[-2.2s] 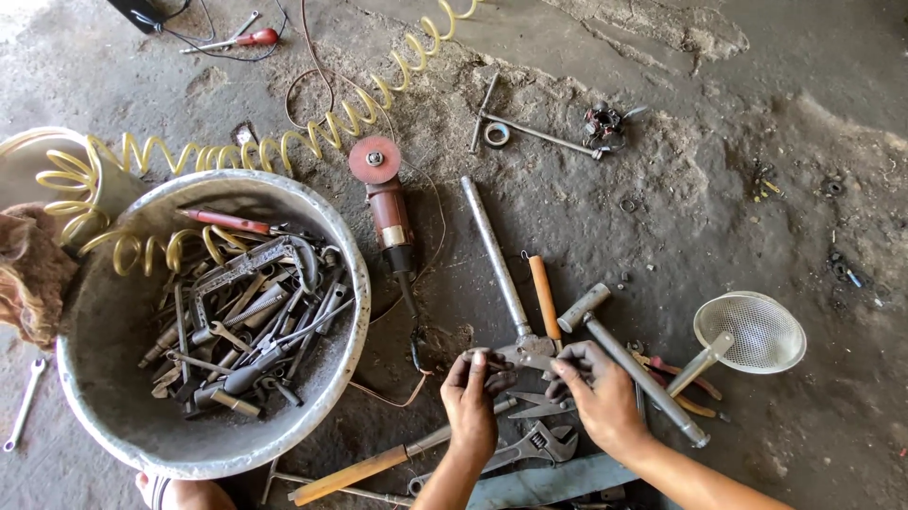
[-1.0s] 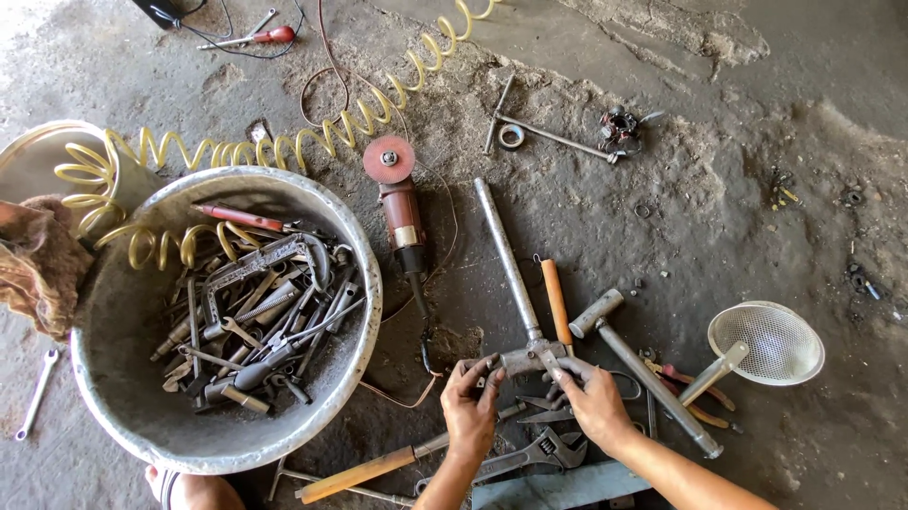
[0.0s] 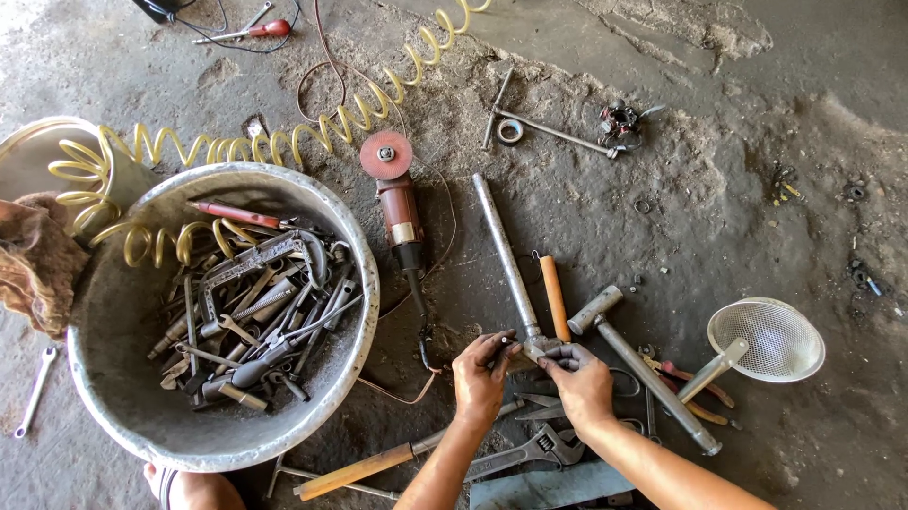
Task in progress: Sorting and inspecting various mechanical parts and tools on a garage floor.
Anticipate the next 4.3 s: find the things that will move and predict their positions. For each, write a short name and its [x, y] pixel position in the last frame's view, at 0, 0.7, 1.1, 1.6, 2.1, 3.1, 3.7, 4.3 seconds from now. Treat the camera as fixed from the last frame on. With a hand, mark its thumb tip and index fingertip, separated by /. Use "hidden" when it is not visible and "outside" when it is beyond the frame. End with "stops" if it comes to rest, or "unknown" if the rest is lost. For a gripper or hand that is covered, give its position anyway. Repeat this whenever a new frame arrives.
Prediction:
all-steel hammer with pipe handle: [641, 368] [641, 368] [641, 368] [632, 358] [595, 387] [600, 374] [643, 363] [643, 363]
small flat metal bracket: [536, 353] [539, 357] [541, 364] [541, 363] [541, 364] [545, 363] [549, 371] [553, 379]
left hand: [515, 348]/[510, 330] [527, 355]/[526, 335] [531, 361]/[534, 342] [532, 363]/[535, 346] [530, 360]/[533, 346] [534, 362]/[534, 344] [499, 345]/[496, 345] [529, 389]/[535, 384]
right hand: [542, 359]/[548, 358] [541, 363]/[551, 362] [559, 351]/[572, 356] [619, 359]/[634, 352] [585, 402]/[602, 373] [593, 383]/[609, 356] [574, 375]/[578, 364] [572, 374]/[569, 377]

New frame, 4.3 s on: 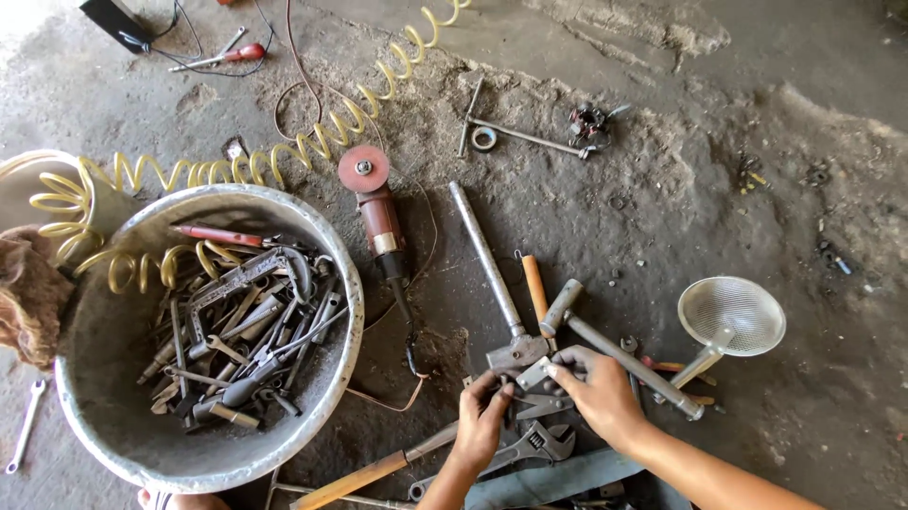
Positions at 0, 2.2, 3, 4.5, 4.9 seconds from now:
small flat metal bracket: [533, 374] [477, 386] stops
mesh strainer basket without handle: hidden hidden [581, 447] [275, 338] [273, 398]
right hand: [551, 368]/[549, 371] [734, 410]/[716, 413] [626, 432]/[629, 418] [512, 439]/[510, 429] [466, 434]/[453, 419]

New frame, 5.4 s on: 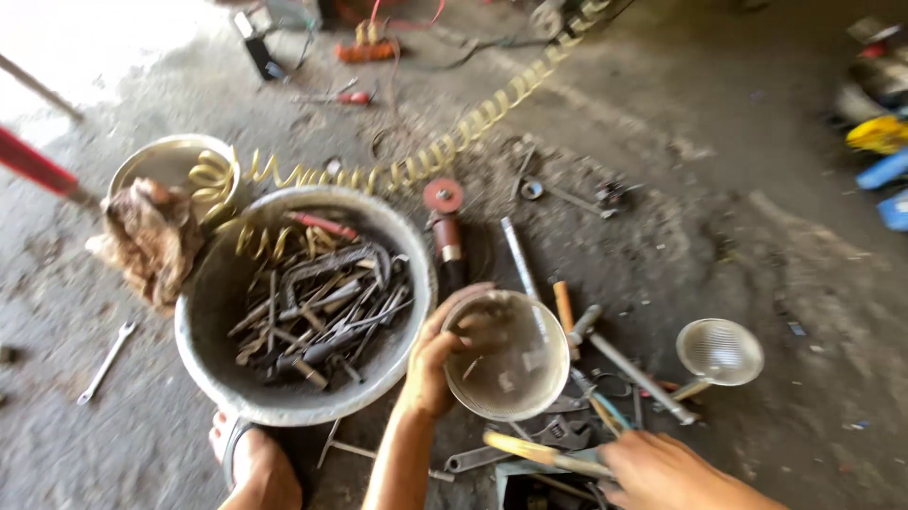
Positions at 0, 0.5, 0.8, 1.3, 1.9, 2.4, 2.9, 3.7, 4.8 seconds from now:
mesh strainer basket without handle: [506, 354] [628, 398] [646, 382] [558, 364] [570, 393] [546, 433] [542, 431] [553, 401] [702, 345]
detached wooden strainer handle with metal shank: [550, 456] [674, 448] [656, 470] [621, 501] [638, 485] [627, 438] [614, 433] [614, 434] [734, 457]
left hand: [457, 344]/[486, 288] [571, 354]/[604, 318] [614, 330]/[648, 305] [528, 329]/[552, 299] [547, 354]/[576, 338] [554, 398]/[566, 387] [573, 408]/[579, 407] [617, 362]/[593, 364] [671, 356]/[660, 297]
right hand: [618, 501]/[599, 459] [742, 438]/[750, 435] [680, 436]/[707, 442] [641, 481]/[652, 450] [632, 452]/[630, 433] [628, 456]/[622, 431] [612, 449]/[597, 425] [598, 441]/[586, 423] [639, 351]/[629, 318]

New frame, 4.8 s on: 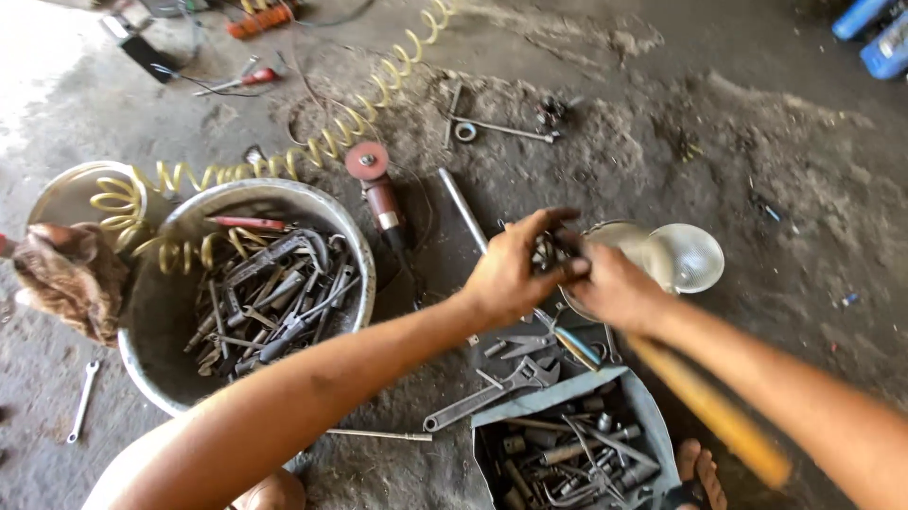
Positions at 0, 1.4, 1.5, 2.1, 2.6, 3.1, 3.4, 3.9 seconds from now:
mesh strainer basket without handle: [624, 255] [445, 291] stops
detached wooden strainer handle with metal shank: [667, 368] [578, 376] [578, 375] [567, 377] [563, 370] [493, 352] [460, 378] [461, 385]
left hand: [585, 276]/[571, 211] [537, 267]/[538, 257] [535, 268]/[536, 259] [534, 275]/[537, 260] [542, 266]/[544, 245] [519, 257]/[525, 258] [529, 297]/[533, 288] [529, 327]/[539, 303]
right hand: [569, 272]/[558, 238] [546, 293]/[545, 315] [547, 295]/[547, 316] [540, 300]/[537, 314] [559, 283]/[549, 312] [577, 266]/[573, 297] [555, 278]/[552, 284] [556, 286]/[557, 284]

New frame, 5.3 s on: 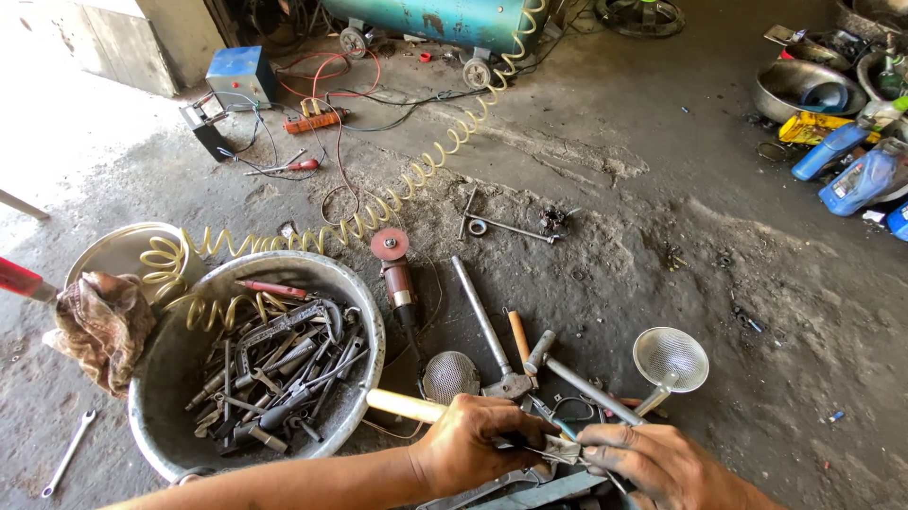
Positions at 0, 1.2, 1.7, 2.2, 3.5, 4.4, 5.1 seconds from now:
detached wooden strainer handle with metal shank: [443, 415] [469, 408] [436, 414] [419, 413] [416, 412] [388, 417] [431, 417]
bunch of metal sockets and extension bars: hidden hidden hidden hidden hidden outside [650, 508]
left hand: [542, 470]/[544, 437] [499, 435]/[478, 420] [462, 437]/[456, 410] [444, 436]/[431, 416] [439, 437]/[431, 414] [460, 439]/[446, 419] [457, 440]/[453, 415]
right hand: [621, 487]/[597, 457] outside outside outside outside outside outside/[632, 501]

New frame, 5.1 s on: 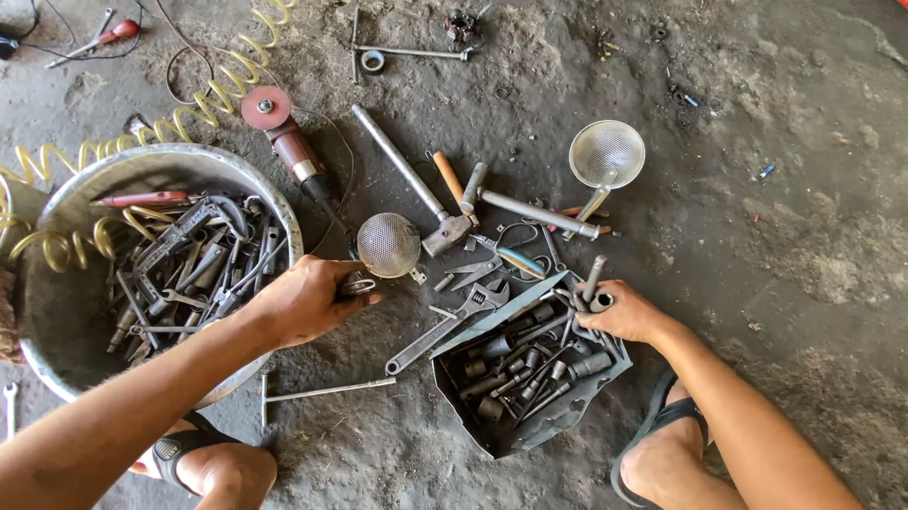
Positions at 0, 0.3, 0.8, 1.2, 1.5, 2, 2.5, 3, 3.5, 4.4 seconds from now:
detached wooden strainer handle with metal shank: [345, 286] [344, 284] [340, 286] [288, 305] [277, 312] [276, 312] [266, 313] [265, 309] [254, 307] [318, 274]
blue-gray container of sockets: [528, 364] [528, 364] [528, 364] [528, 364] [528, 364] [528, 364] [528, 364] [528, 364] [524, 377] [465, 431]
bunch of metal sockets and extension bars: [592, 305] [583, 311] [497, 425] [505, 416] [505, 416] [505, 416] [505, 416] [505, 416] [503, 416] hidden
left hand: [378, 301]/[372, 277] [377, 298]/[369, 276] [373, 298]/[364, 277] [373, 300]/[360, 283] [367, 310]/[355, 295] [364, 313]/[354, 294] [356, 311]/[346, 296] [360, 310]/[346, 293] [347, 302]/[332, 285] [351, 286]/[331, 284]
right hand: [577, 320]/[576, 304] [572, 338]/[571, 324] [523, 420]/[522, 415] [536, 349]/[516, 322] [538, 370]/[547, 354] [525, 355]/[520, 330] [548, 360]/[547, 356] [536, 364]/[533, 355] [586, 315]/[578, 295] [506, 287]/[523, 277]

